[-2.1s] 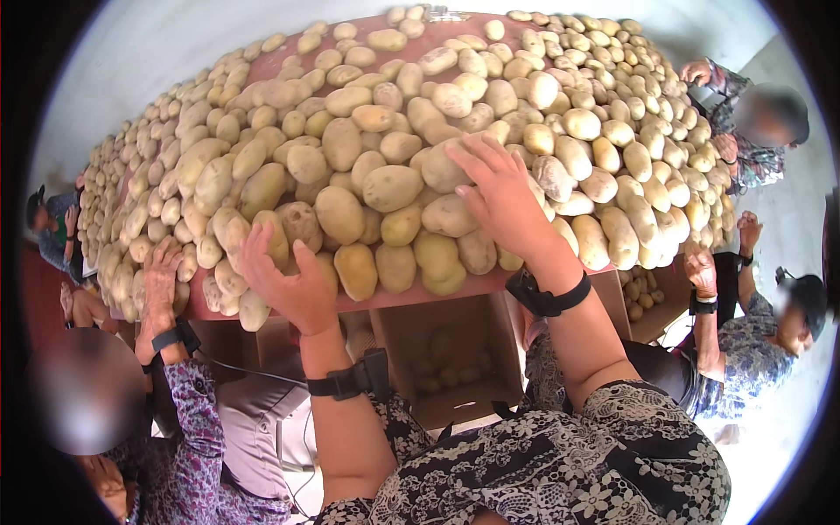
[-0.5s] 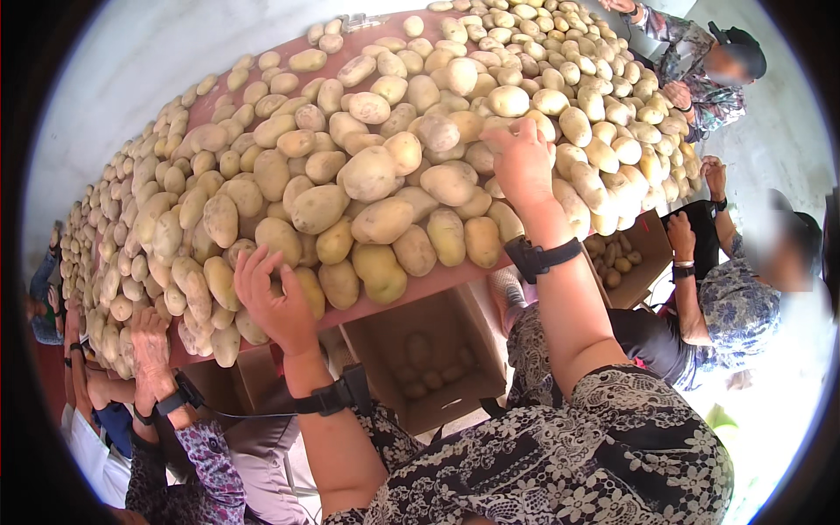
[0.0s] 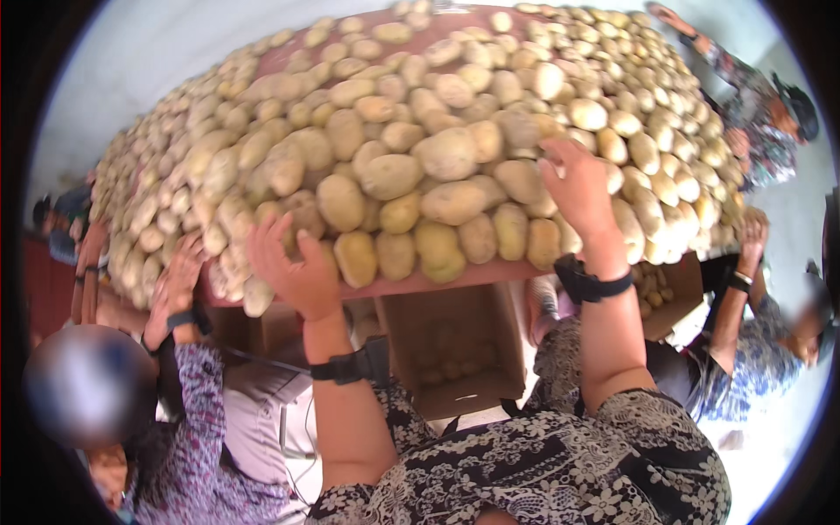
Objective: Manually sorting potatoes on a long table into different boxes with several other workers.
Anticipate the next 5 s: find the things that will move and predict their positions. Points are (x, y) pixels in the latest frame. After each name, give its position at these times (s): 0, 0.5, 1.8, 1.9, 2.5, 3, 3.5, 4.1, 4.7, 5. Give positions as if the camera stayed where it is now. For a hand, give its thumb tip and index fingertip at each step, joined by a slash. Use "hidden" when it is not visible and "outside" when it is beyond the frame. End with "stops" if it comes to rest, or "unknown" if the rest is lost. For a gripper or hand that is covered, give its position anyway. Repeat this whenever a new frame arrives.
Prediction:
large yellow oval potato: (270, 220) (270, 220) (277, 236) (275, 241) (356, 233) (431, 168) (370, 126) stops
elongated brownish potato: hidden hidden hidden hidden (255, 243) (255, 243) (255, 243) (266, 246) (300, 186) (334, 148)
left hand: (301, 235)/(285, 217) (306, 238)/(262, 220) (290, 250)/(260, 238) (282, 253)/(255, 241) (338, 247)/(328, 219) (331, 230)/(325, 215) (275, 252)/(234, 239) (280, 245)/(252, 248) (318, 214)/(282, 199) (319, 226)/(294, 193)
right hand: (543, 165)/(544, 146) (536, 190)/(544, 159) (513, 173)/(517, 157) (512, 172)/(515, 157) (416, 242)/(404, 204) (433, 210)/(432, 153) (437, 219)/(414, 201) (431, 231)/(413, 212) (431, 238)/(416, 218) (435, 240)/(418, 220)

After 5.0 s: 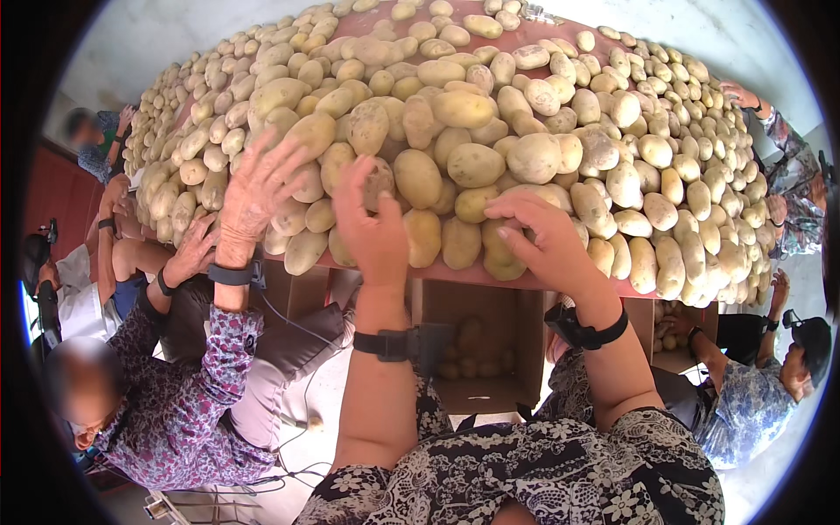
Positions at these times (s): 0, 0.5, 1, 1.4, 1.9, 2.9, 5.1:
small tan oval potato: (337, 168) (337, 168) (337, 168) (338, 181) (333, 190) hidden hidden
long golden potato: (310, 135) (310, 135) (310, 135) (310, 135) (310, 135) (365, 207) (331, 173)
left hand: (385, 197)/(368, 158) (359, 203)/(324, 172) (363, 209)/(319, 176) (361, 199)/(331, 184) (345, 209)/(309, 190) (357, 216)/(341, 188) (333, 195)/(303, 186)
right hand: (504, 236)/(493, 213) (499, 243)/(488, 223) (492, 245)/(481, 226) (493, 247)/(483, 227) (494, 247)/(483, 228) (484, 248)/(470, 227) (525, 205)/(515, 178)

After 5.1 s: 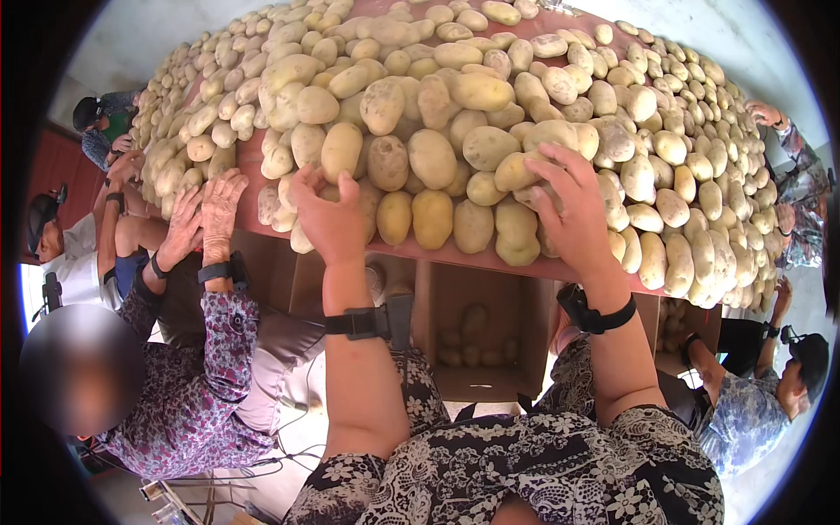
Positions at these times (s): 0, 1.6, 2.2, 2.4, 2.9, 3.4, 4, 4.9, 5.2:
long golden potato: (341, 151) (360, 165) (352, 171) (349, 172) (353, 179) (357, 187) stops
short tan oblong potato: (517, 171) (525, 172) (523, 126) (508, 117) stops
left hand: (342, 175)/(311, 165) (371, 172)/(333, 158) (356, 179)/(330, 156) (356, 179)/(331, 155) (367, 183)/(343, 156) (535, 276)/(554, 257) (556, 297)/(569, 294) (551, 294)/(562, 289) (553, 294)/(564, 289)
right hand: (540, 193)/(531, 164) (543, 193)/(539, 155) (534, 165)/(544, 140) (552, 170)/(558, 134) (626, 181)/(638, 166) (646, 207)/(653, 194) (660, 202)/(666, 183) (631, 189)/(637, 157) (630, 198)/(646, 167)

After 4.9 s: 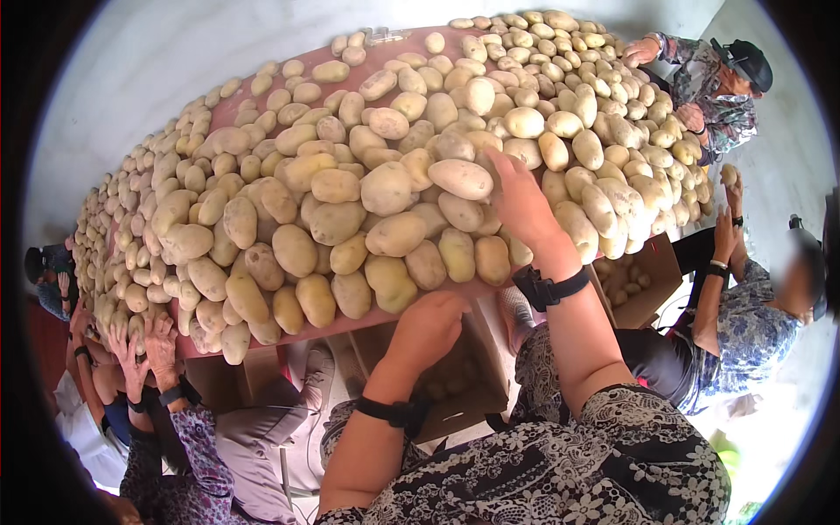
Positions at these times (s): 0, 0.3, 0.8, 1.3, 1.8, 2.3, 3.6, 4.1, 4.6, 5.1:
large pinkish oblong potato: (461, 179) (460, 179) (460, 179) (473, 149) (380, 133) stops
pale oval potato: hidden (501, 172) (493, 121) (487, 115) stops
right hand: (495, 184)/(487, 150) (500, 191)/(507, 153) (481, 170)/(491, 143) (476, 167)/(489, 154) (464, 185)/(467, 149) (464, 190)/(467, 160) (467, 170)/(464, 155) (456, 259)/(457, 230) (430, 240)/(421, 211) (517, 179)/(531, 148)

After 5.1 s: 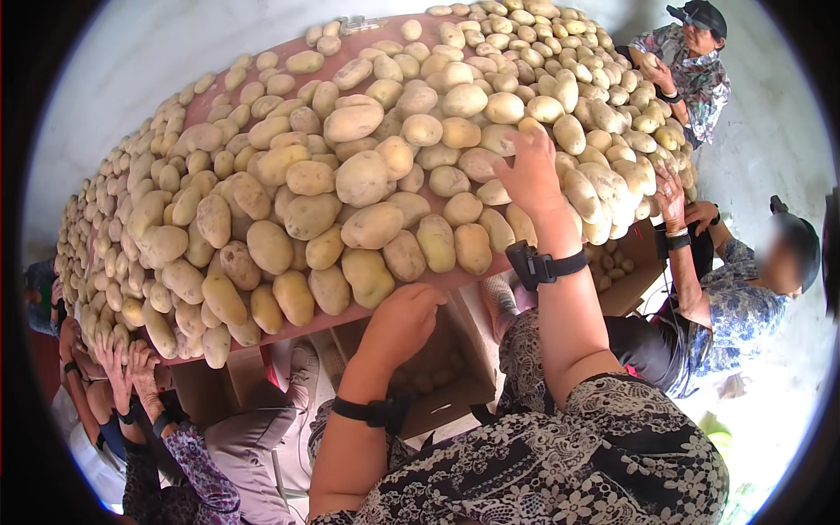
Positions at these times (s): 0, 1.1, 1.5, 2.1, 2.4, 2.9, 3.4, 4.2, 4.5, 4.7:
large round pale potato: (362, 177) (362, 177) (362, 177) (359, 181) (358, 180) (398, 165) (478, 131) (493, 147) stops
tapered beige potato: (373, 226) (373, 226) (373, 226) (373, 226) (373, 226) (373, 226) (373, 226) (366, 231) (369, 230) (425, 190)
cream oval potato: hidden (524, 165) (474, 156) (482, 168) (482, 168) (482, 168) hidden hidden hidden hidden
right hand: (496, 164)/(510, 133) (532, 165)/(526, 151) (476, 167)/(480, 143) (385, 201)/(365, 162) (364, 213)/(355, 167) (408, 175)/(424, 148) (481, 151)/(502, 117) (379, 255)/(357, 220) (385, 252)/(365, 213) (437, 210)/(426, 167)

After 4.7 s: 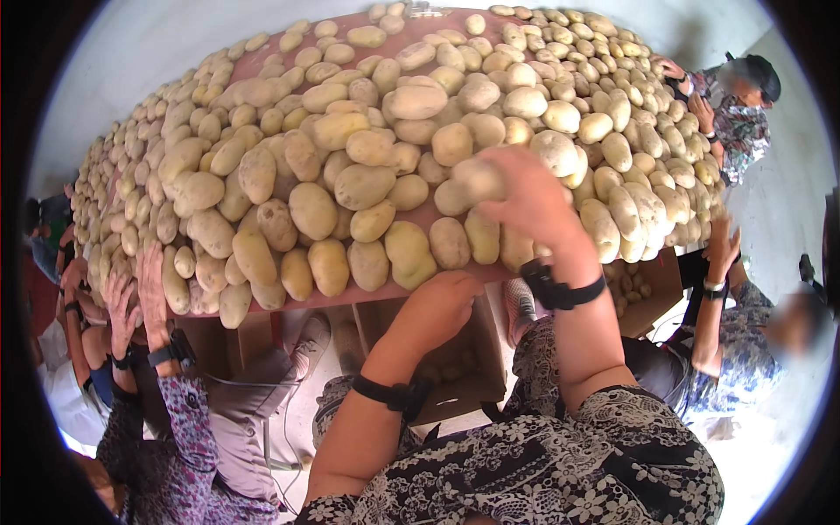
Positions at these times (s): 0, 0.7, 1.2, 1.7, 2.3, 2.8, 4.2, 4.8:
tapered beige potato: (478, 180) hidden hidden hidden hidden hidden (533, 175) (533, 175)
small yellow oblong potato: (373, 220) (373, 220) (373, 220) (373, 220) (402, 221) (484, 161) hidden hidden
left hand: (470, 301)/(479, 291) (386, 240)/(351, 209) (397, 239)/(367, 213) (409, 232)/(383, 210) (415, 241)/(395, 208) (417, 256)/(371, 206) (371, 242)/(359, 210) (394, 242)/(365, 194)
right hand: (487, 202)/(483, 158) (478, 201)/(467, 172) (430, 245)/(409, 219) (429, 244)/(406, 196) (425, 232)/(417, 193) (488, 181)/(500, 152) (405, 238)/(402, 206) (469, 182)/(464, 160)

